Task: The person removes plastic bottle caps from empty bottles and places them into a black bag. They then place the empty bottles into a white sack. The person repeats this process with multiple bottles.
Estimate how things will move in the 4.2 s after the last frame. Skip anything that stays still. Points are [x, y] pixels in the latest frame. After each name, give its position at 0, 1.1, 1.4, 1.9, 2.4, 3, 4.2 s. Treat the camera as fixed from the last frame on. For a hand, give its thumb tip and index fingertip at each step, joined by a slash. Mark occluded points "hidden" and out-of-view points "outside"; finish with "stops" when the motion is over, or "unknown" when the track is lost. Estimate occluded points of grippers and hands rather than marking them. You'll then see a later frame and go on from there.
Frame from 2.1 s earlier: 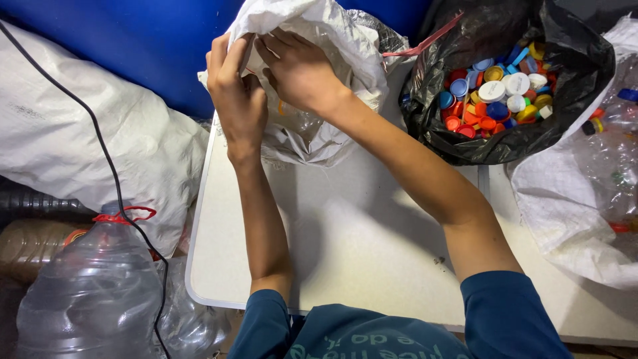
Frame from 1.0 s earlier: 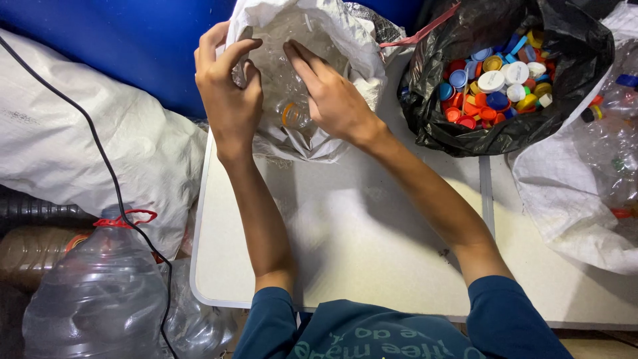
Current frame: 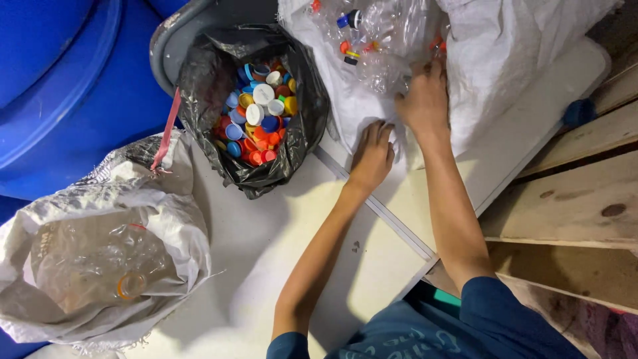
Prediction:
clear plastic bottle with red neck ring: [391, 70] [246, 217] [201, 258] [192, 267] [219, 264] [213, 235] [259, 263]
red bottle cap: [439, 45] [310, 177] [203, 199] [192, 203] [208, 193] [221, 179] [215, 154]
left hand: [387, 145]/[389, 123] [301, 204]/[274, 198] [210, 223]/[187, 230] [198, 227]/[186, 225] [214, 193]/[250, 209] [244, 236]/[185, 181] [263, 231]/[259, 223]
right hand: [399, 96]/[414, 66] [251, 166]/[250, 174] [182, 193]/[202, 195] [182, 207]/[220, 191] [195, 189]/[227, 181] [195, 162]/[233, 161] [216, 168]/[210, 146]

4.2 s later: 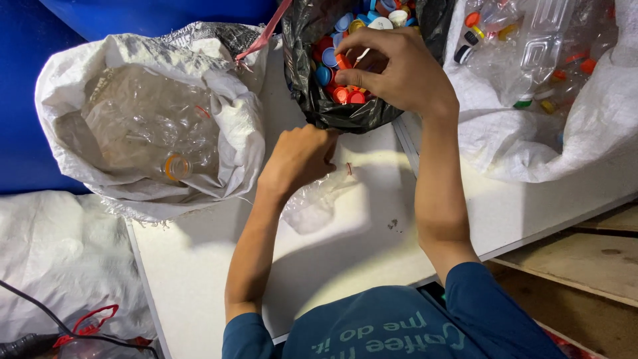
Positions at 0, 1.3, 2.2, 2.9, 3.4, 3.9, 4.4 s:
clear plastic bottle with red neck ring: [315, 196] [327, 199] [338, 81] [338, 118] [348, 75] [344, 81] [309, 87]
red bottle cap: [343, 63] [364, 76] hidden hidden hidden hidden hidden
left hand: [329, 168]/[327, 159] [329, 193]/[325, 154] [359, 153]/[309, 74] [318, 143]/[337, 94] [349, 129]/[298, 85] [334, 126]/[329, 121] [296, 99]/[284, 96]
right hand: [337, 78]/[341, 51] [357, 89]/[356, 62] [336, 35]/[338, 23] [340, 99]/[324, 92] outside/[355, 4] [358, 0]/[337, 22] [337, 29]/[320, 39]

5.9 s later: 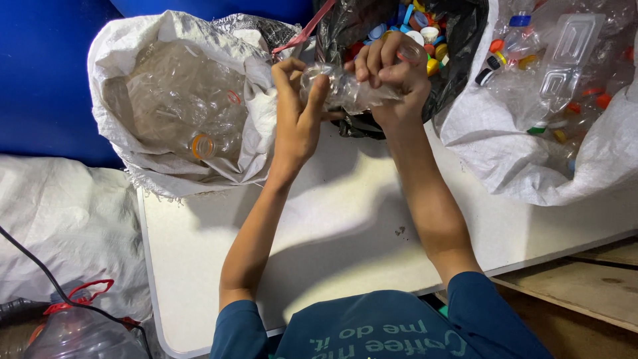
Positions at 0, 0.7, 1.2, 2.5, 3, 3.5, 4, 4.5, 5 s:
clear plastic bottle with red neck ring: [351, 88] [352, 88] [354, 108] [284, 114] [184, 99] [171, 83] [176, 83] [180, 76] [193, 81]
left hand: [319, 78]/[312, 71] [340, 113]/[324, 66] [359, 141]/[358, 111] [180, 110]/[146, 88] [127, 133]/[92, 67] [122, 127]/[87, 65] [126, 128]/[100, 66] [132, 114]/[97, 62] [156, 90]/[132, 67]
right hand: [387, 73]/[390, 70] [353, 60]/[356, 72] [348, 105]/[361, 105] [317, 114]/[310, 95] [170, 141]/[168, 101] [211, 86]/[197, 78] [167, 81]/[129, 68] [179, 74]/[135, 42] [295, 151]/[259, 122]

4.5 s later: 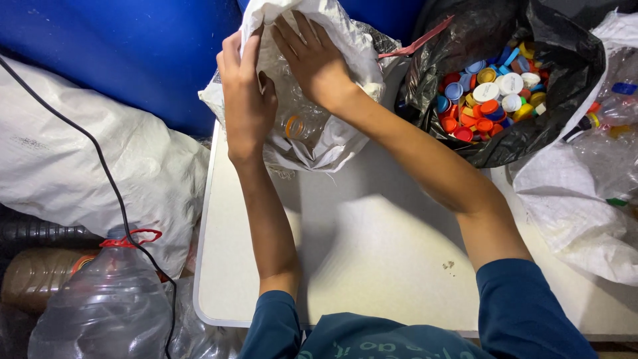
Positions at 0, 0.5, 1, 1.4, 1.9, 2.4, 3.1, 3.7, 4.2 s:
small clear bottle with white neck ring: [603, 153] [603, 153] [603, 153] [626, 194] outside [534, 160] [463, 152] [426, 187] [378, 192]
black bottle cap: [588, 146] [588, 146] [588, 146] [574, 163] [596, 133] [498, 114] [474, 110] [477, 106] [480, 103]
left hand: [262, 84]/[260, 34] [308, 68]/[307, 44] [533, 195]/[560, 180] [604, 237]/[632, 223] [587, 192]/[591, 169] [521, 150]/[519, 124] [463, 146]/[475, 113] [435, 162]/[459, 150] [388, 180]/[399, 176]
right hand: [296, 62]/[275, 26] [392, 155]/[377, 119] outside [602, 199]/[634, 186] outside [566, 158]/[568, 140] [484, 101]/[492, 107] [500, 135]/[483, 124] [477, 115]/[481, 97]

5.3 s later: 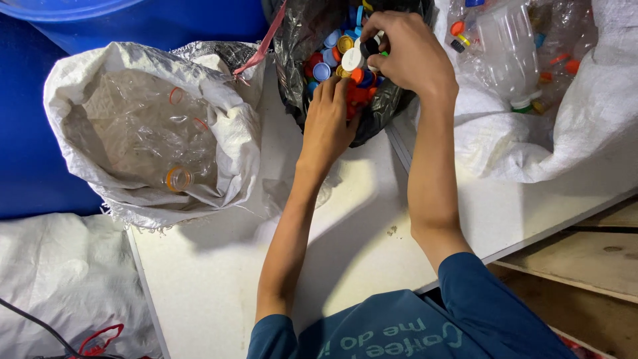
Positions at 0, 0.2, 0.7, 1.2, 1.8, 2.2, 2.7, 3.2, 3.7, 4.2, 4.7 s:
small clear bottle with white neck ring: [302, 189] [302, 189] [302, 189] [303, 197] [298, 140] [267, 141] [267, 136] [267, 139] [262, 140] [253, 140] [162, 171]
left hand: [356, 112]/[346, 73] [355, 113]/[346, 76] [331, 137]/[323, 129] [311, 195]/[316, 174] [298, 144]/[285, 110] [264, 124]/[241, 95] [263, 122]/[242, 90] [258, 117]/[234, 90] [258, 124]/[227, 86] [218, 142]/[174, 106] [140, 179]/[92, 153]
right hand: [369, 60]/[366, 35] [372, 60]/[365, 35] [374, 49]/[362, 34] [386, 39]/[363, 29] [293, 118]/[284, 92] [274, 130]/[254, 90] [271, 124]/[260, 91] [265, 117]/[260, 95] [267, 124]/[259, 93] [261, 131]/[254, 105] [192, 166]/[179, 157]

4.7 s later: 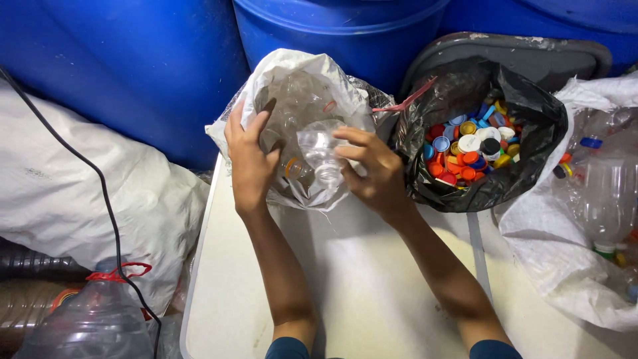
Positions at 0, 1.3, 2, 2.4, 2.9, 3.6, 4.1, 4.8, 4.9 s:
small clear bottle with white neck ring: [323, 152] [290, 118] [301, 111] stops
large clear bottle with green cap: [608, 199] [608, 199] [608, 199] [608, 199] [608, 199] [618, 204] [607, 169] [580, 149] [565, 142]
left hand: [279, 147]/[268, 112] [258, 132]/[253, 104] [272, 127]/[265, 104] [294, 120]/[277, 96] [418, 146]/[426, 121] [585, 249]/[610, 222] [582, 212]/[575, 158] [508, 173]/[513, 143] [491, 161]/[493, 136]
right hand: [339, 159]/[341, 148] [279, 126]/[282, 115] [303, 126]/[294, 89] [328, 149]/[315, 119] [536, 193]/[534, 170] [610, 229]/outside [631, 177]/outside outside [636, 148]/[620, 134]

